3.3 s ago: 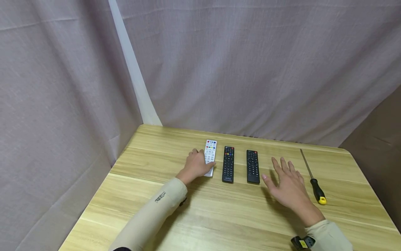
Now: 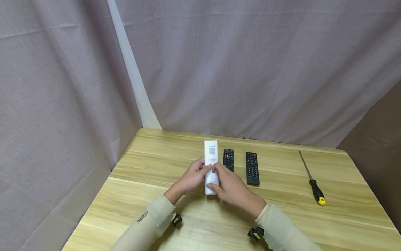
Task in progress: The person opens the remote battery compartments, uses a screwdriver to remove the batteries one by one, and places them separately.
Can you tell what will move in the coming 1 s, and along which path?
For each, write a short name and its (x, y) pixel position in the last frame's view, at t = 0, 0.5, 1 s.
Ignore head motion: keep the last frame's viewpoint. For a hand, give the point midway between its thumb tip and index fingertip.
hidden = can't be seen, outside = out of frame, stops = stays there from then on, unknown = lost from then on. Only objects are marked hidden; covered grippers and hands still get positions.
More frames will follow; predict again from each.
white remote control: (211, 167) (212, 167) (202, 165)
left hand: (220, 161) (221, 163) (210, 160)

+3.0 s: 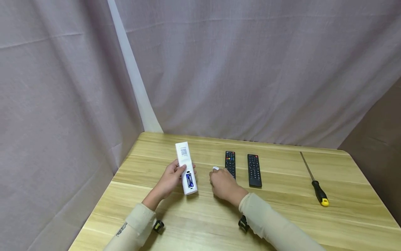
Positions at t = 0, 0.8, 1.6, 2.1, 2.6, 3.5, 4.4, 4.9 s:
white remote control: (186, 168) (186, 167) (187, 166) (188, 166) (187, 165) (192, 162) (190, 147) (191, 147)
small blue battery: (190, 181) (191, 179) (191, 178) (192, 177) (191, 177) (197, 174) (198, 157) (198, 158)
small blue battery: (188, 181) (188, 180) (189, 179) (189, 178) (189, 177) (194, 175) (196, 159) (196, 160)
screwdriver with black and yellow handle: (314, 181) (314, 181) (314, 181) (314, 179) (298, 179) (256, 177) (238, 185) (234, 185)
left hand: (193, 162) (194, 161) (194, 160) (195, 159) (194, 159) (199, 156) (197, 143) (199, 144)
right hand: (221, 184) (250, 177) (307, 179) (322, 188) unknown

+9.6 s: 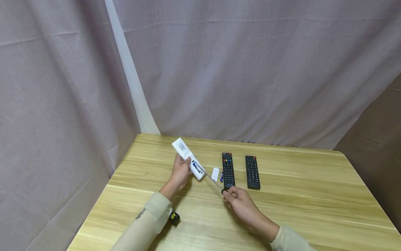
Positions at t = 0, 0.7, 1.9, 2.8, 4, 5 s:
small blue battery: (197, 168) (195, 167) (197, 166) (196, 166) (200, 165) (212, 166)

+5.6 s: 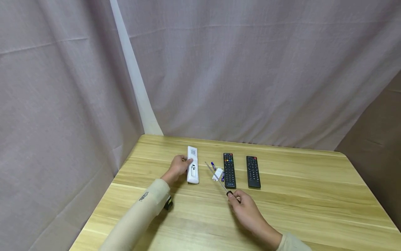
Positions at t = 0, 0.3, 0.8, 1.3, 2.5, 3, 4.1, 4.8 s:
screwdriver with black and yellow handle: (228, 192) (229, 193) (228, 192) (231, 190) (265, 188) (276, 189) (280, 189) (291, 185)
left hand: (198, 160) (198, 161) (198, 160) (196, 161) (195, 177) (196, 177) (196, 173) (195, 173)
right hand: (235, 197) (236, 197) (235, 197) (238, 195) (271, 192) (283, 191) (288, 192) unknown

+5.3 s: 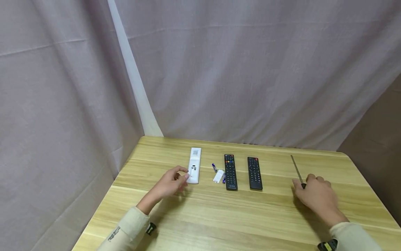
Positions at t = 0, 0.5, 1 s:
left hand: (196, 173) (215, 171) (236, 156)
right hand: (306, 180) (282, 185) (277, 189)

